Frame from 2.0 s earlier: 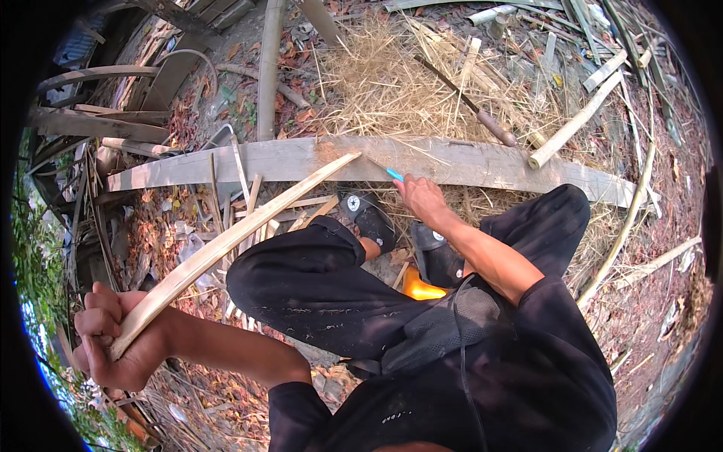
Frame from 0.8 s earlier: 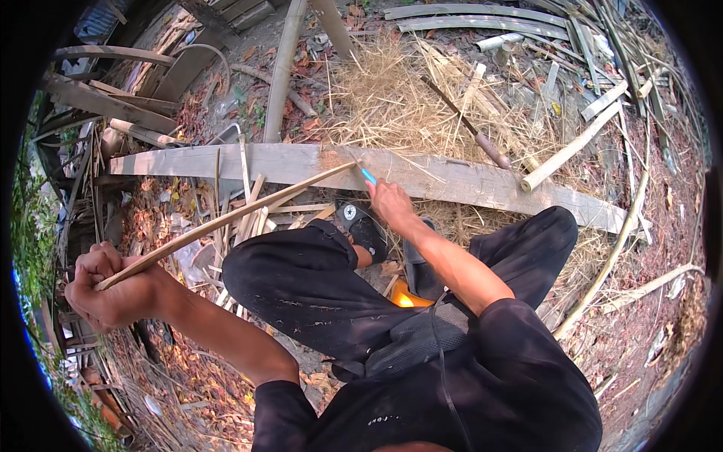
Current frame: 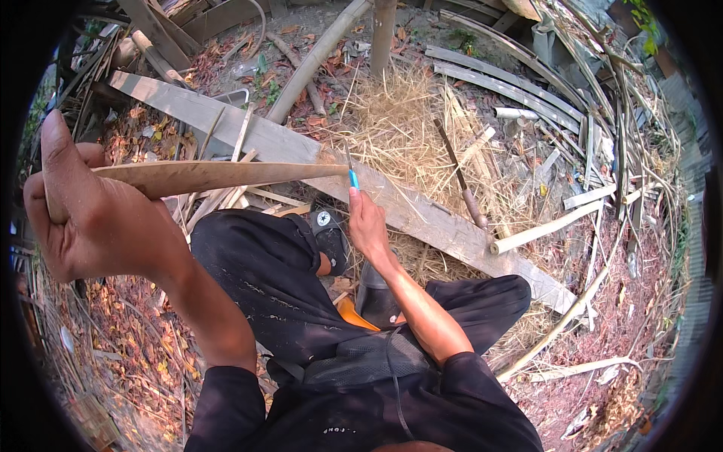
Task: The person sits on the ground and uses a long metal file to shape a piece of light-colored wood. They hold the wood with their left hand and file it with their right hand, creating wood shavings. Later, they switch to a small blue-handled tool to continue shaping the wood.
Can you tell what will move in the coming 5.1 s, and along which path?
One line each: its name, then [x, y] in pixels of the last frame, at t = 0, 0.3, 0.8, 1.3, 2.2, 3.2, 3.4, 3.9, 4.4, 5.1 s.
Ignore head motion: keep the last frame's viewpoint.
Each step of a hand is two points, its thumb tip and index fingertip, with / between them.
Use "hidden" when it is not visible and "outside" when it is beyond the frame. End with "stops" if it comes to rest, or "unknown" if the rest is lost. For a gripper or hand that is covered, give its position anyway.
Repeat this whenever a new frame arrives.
long flat bamboo strip: [220, 175] [231, 168] [231, 165] [227, 171] [230, 179] [242, 191] [250, 197] [265, 186] [265, 184] [261, 201]
blue-handled knife: [352, 176] [361, 200] [366, 191] [356, 174] [349, 168] [344, 173] [329, 193] [359, 192] [367, 197] [305, 196]
left hand: [62, 119]/[86, 143] [67, 106]/[85, 99] [71, 103]/[81, 93] [63, 119]/[79, 104] [57, 155]/[69, 186] [47, 173]/[76, 224] [46, 178]/[78, 238] [52, 149]/[79, 163] [58, 147]/[76, 173] [59, 157]/[93, 215]
right hand: [353, 192]/[353, 209] [363, 205]/[369, 217] [363, 194]/[367, 205] [359, 183]/[362, 196] [355, 185]/[361, 198] [345, 187]/[348, 201] [337, 208]/[345, 219] [358, 201]/[361, 214] [368, 202]/[372, 215] [321, 224]/[324, 217]

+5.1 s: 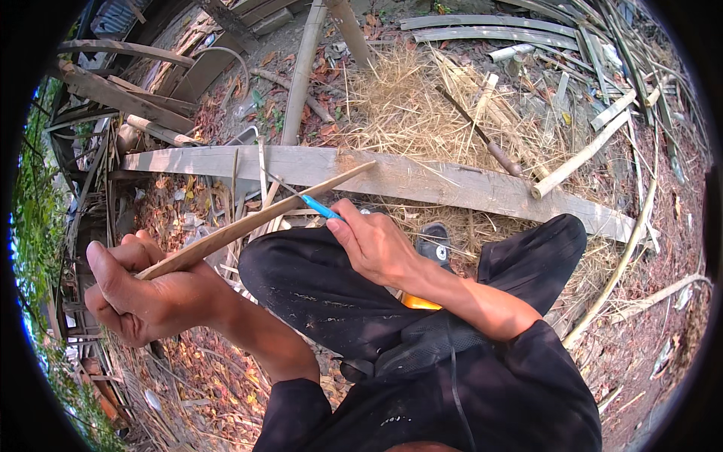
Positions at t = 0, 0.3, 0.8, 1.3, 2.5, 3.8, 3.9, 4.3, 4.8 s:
long flat bamboo strip: [255, 220] [251, 221] [259, 217] [277, 204] [257, 219] [245, 212] [254, 204] [244, 210] [245, 205]
blue-handled knife: [313, 203] [292, 221] [319, 206] [359, 183] [368, 170] [374, 154] [380, 165] [379, 173] [385, 177]
left hand: [96, 240]/[133, 270] [94, 235]/[136, 271] [91, 228]/[128, 267] [81, 232]/[113, 246] [95, 255]/[120, 282] [88, 226]/[122, 250] [87, 227]/[122, 251] [88, 237]/[121, 257] [87, 224]/[121, 248]
right hand: [335, 223]/[339, 216] [315, 248]/[334, 241] [348, 216]/[362, 218] [376, 196]/[383, 205] [377, 180]/[386, 190] [379, 165]/[384, 178] [380, 172]/[386, 183] [375, 178]/[385, 187] [384, 176]/[394, 188]

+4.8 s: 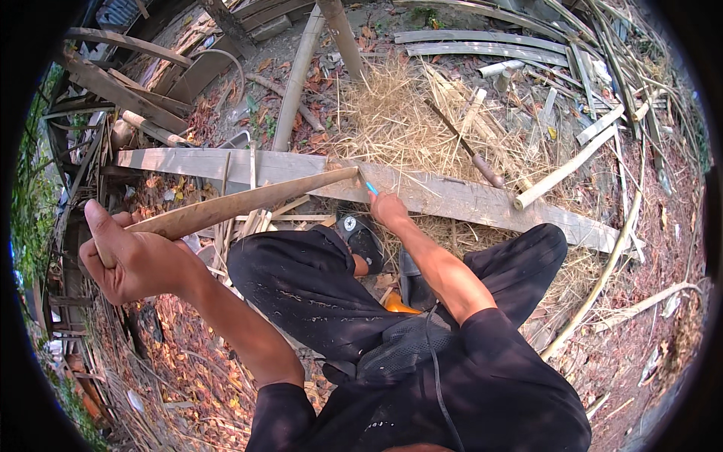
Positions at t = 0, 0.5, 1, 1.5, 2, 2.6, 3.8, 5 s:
long flat bamboo strip: [239, 202] [236, 208] [236, 212] [228, 218] [231, 212] [235, 205] [244, 205] [236, 206]
blue-handled knife: [371, 186] [371, 188] [376, 189] [293, 199] [358, 200] [246, 236] [366, 221] [359, 196]
left hand: [89, 208]/[120, 234] [88, 218]/[119, 242] [92, 217]/[122, 247] [78, 225]/[137, 244] [67, 264]/[147, 238] [78, 242]/[163, 205] [79, 247]/[148, 225] [67, 241]/[139, 223]
right hand: [369, 185]/[378, 197] [373, 196]/[382, 197] [377, 195]/[385, 199] [320, 231]/[324, 228] [360, 227]/[373, 227] [289, 296]/[302, 278] [372, 231]/[384, 236] [367, 215]/[378, 224]

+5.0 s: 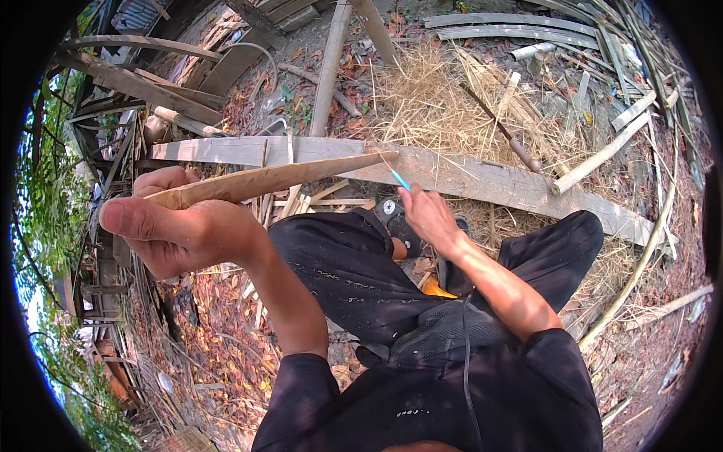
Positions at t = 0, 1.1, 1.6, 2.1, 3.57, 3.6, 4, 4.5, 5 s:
long flat bamboo strip: [273, 179] [273, 182] [271, 196] [274, 187] [281, 161] [282, 163] [289, 155] [280, 166] [289, 163]
blue-handled knife: [398, 177] [407, 175] [307, 226] [418, 193] [327, 162] [344, 157] [346, 176] [429, 194] [385, 163]
left hand: [100, 213]/[175, 197] [96, 251]/[180, 225] [107, 261]/[188, 238] [109, 221]/[177, 210] [86, 203]/[171, 196] [87, 207]/[172, 201] [93, 176]/[171, 173] [92, 194]/[153, 170] [90, 190]/[149, 170]
right hand: [406, 196]/[417, 206] [414, 193]/[425, 205] [324, 258]/[353, 251] [424, 210]/[431, 218] [346, 188]/[363, 194] [357, 181]/[373, 191] [360, 206]/[378, 211] [433, 202]/[442, 214] [392, 176]/[402, 192]

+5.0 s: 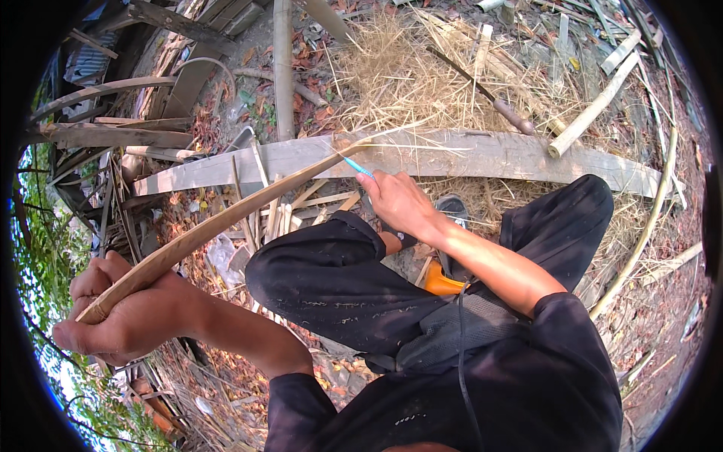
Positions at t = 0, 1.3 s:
long flat bamboo strip: [224, 220] [229, 249]
blue-handled knife: [352, 164] [388, 155]
left hand: [63, 334]/[96, 288] [97, 354]/[140, 347]
right hand: [362, 178]/[379, 191] [391, 170]/[406, 176]

